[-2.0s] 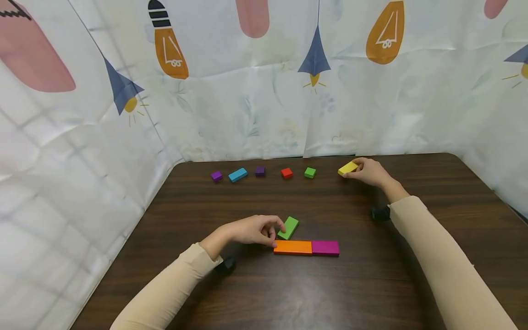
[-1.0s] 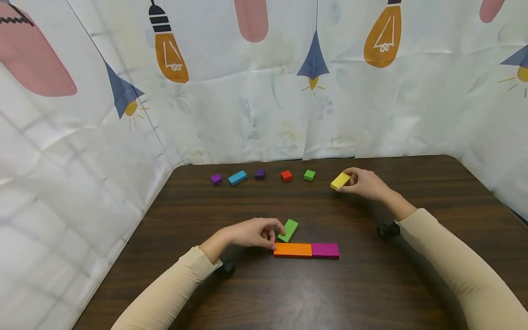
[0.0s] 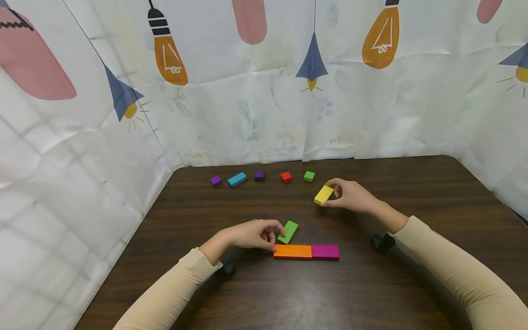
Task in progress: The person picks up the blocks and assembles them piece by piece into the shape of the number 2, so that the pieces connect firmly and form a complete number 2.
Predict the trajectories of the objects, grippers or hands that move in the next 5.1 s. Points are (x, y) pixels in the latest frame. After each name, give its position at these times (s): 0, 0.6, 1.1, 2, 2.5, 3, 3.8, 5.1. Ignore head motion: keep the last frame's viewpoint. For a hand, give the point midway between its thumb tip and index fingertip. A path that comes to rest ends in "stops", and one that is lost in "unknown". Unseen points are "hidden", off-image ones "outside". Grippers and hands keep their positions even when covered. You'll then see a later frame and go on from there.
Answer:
yellow rectangular block: (323, 194) (316, 200) (309, 205) (300, 203) (299, 204) (301, 205) (303, 211) (298, 214)
right hand: (320, 196) (311, 202) (304, 207) (294, 205) (292, 204) (294, 208) (296, 213) (293, 215)

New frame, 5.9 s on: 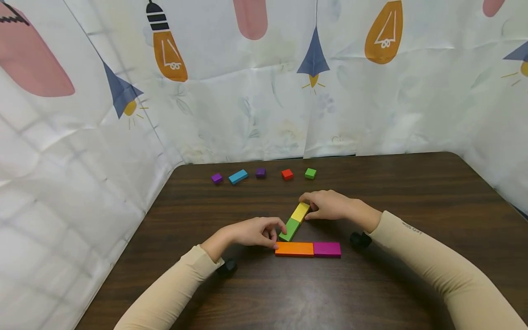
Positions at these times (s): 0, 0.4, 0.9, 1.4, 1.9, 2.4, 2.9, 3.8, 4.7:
small green square block: (310, 173) (310, 173) (310, 173) (310, 173) (310, 173) (310, 173) (310, 173) (312, 174) (309, 184)
right hand: (295, 212) (299, 202) (302, 183) (303, 172) (305, 171) (305, 173) (305, 174) (306, 175) (303, 184)

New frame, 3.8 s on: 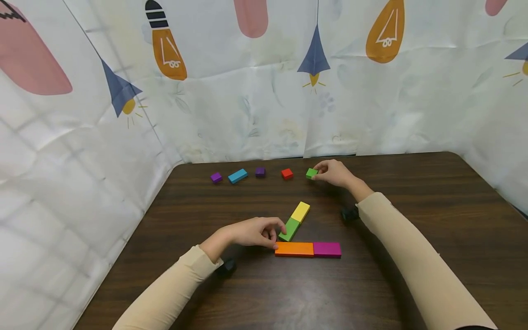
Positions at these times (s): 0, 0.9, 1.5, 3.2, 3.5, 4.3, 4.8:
small green square block: (312, 173) (309, 184) (308, 190) (307, 196) stops
right hand: (306, 174) (303, 184) (303, 191) (302, 198) stops

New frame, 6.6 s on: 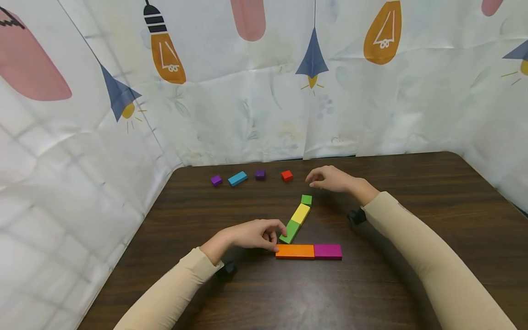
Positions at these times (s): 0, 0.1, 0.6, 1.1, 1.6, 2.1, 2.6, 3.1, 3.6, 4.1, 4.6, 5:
small red square block: (287, 176) (287, 176) (287, 176) (286, 175) (287, 175) (290, 176) (297, 174) (301, 176) (303, 183) (305, 186) stops
right hand: (302, 185) (301, 183) (292, 179) (282, 175) (282, 175) (286, 176) (293, 176) (297, 178) (300, 184) (301, 187) stops

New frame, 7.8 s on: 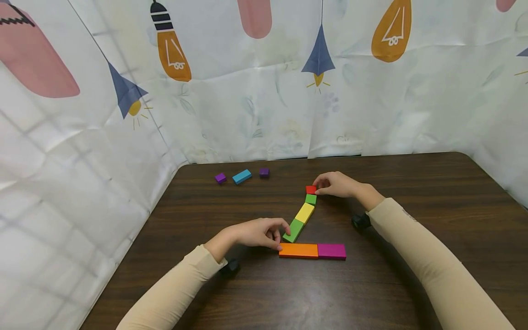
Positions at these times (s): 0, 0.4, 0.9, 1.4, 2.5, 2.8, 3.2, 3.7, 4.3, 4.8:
left hand: (278, 245) (278, 245) (274, 235) (254, 198) (255, 171) stops
right hand: (309, 191) (309, 191) (310, 188) (310, 202) (300, 238) stops

